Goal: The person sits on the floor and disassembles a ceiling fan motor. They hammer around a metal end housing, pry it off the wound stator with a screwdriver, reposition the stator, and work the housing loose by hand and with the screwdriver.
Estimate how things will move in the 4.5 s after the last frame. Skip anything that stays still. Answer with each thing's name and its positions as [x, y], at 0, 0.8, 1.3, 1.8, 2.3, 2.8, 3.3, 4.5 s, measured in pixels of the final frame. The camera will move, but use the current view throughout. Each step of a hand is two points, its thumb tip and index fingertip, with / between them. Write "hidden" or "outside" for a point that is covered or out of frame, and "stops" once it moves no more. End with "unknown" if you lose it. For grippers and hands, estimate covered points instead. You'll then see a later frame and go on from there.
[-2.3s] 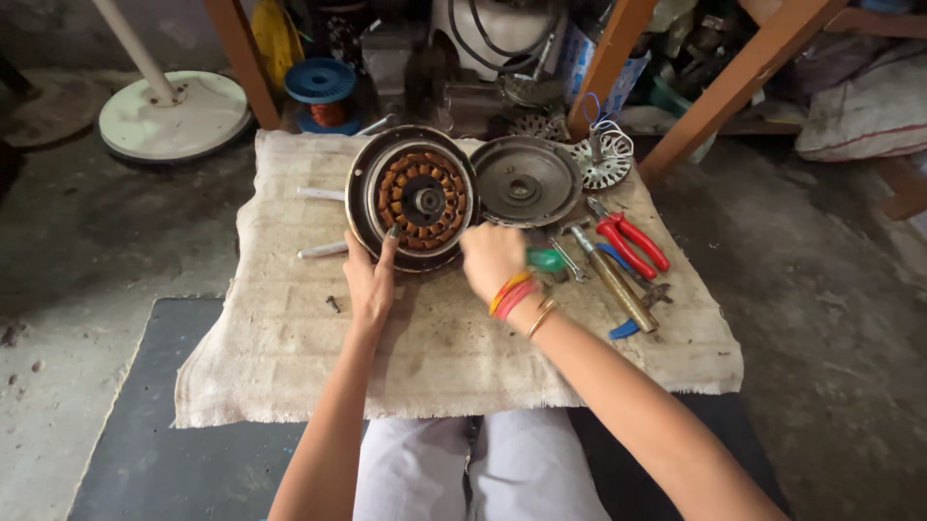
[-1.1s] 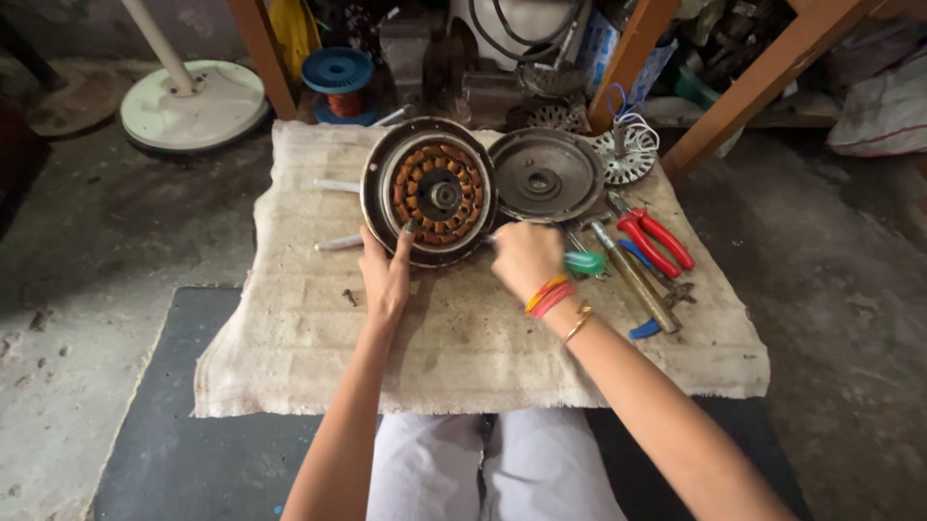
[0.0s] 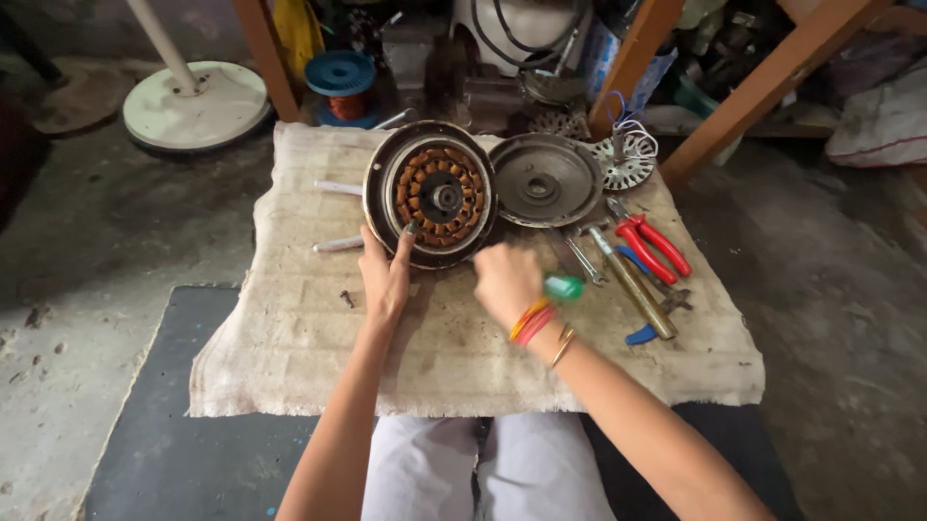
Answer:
green-handled screwdriver: [542, 282] [528, 293] [543, 288] [547, 231] [547, 231] [541, 252] [550, 236] [545, 255]
left hand: [407, 231]/[386, 224] [407, 231]/[387, 225] [408, 232]/[387, 228] [409, 231]/[387, 227] [410, 232]/[388, 228] [411, 232]/[376, 220] [448, 219]/[449, 181] [441, 219]/[446, 185]
right hand: [489, 263]/[487, 266] [491, 273]/[489, 275] [491, 273]/[485, 271] [488, 211]/[472, 192] [489, 209]/[478, 193] [479, 208]/[489, 225] [484, 204]/[489, 212] [479, 216]/[488, 221]

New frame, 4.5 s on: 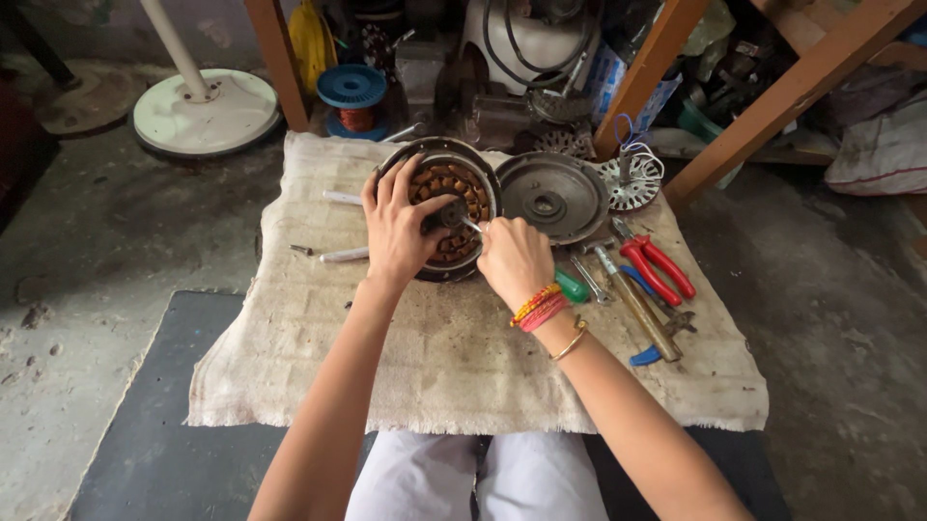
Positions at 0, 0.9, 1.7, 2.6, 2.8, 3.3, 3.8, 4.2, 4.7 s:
green-handled screwdriver: [547, 272] [542, 282] [546, 239] [542, 250] [518, 275] [581, 330] [567, 267] [527, 242] [514, 238]
right hand: [483, 231]/[492, 237] [480, 245]/[478, 242] [484, 223]/[477, 228] [475, 226]/[464, 223] [486, 227]/[467, 223] [533, 313]/[524, 284] [520, 245]/[493, 223] [473, 221]/[471, 220] [552, 202]/[536, 179]

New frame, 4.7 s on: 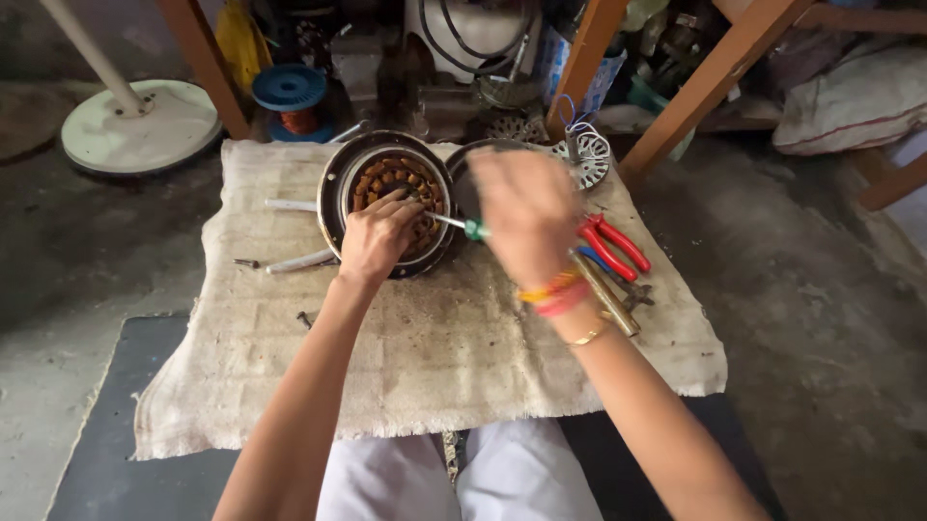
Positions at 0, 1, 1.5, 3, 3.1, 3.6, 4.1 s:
green-handled screwdriver: [475, 229] [471, 204] [469, 203] [463, 198] stops
wooden-handled hammer: [601, 289] [567, 269] [573, 266] [565, 266] [564, 266] [563, 259] [576, 256]
right hand: [504, 188]/[484, 167] [573, 236]/[553, 226] [569, 233]/[551, 222] [564, 225]/[544, 221] [560, 228]/[540, 223] [562, 224]/[541, 217] [579, 221]/[560, 216]

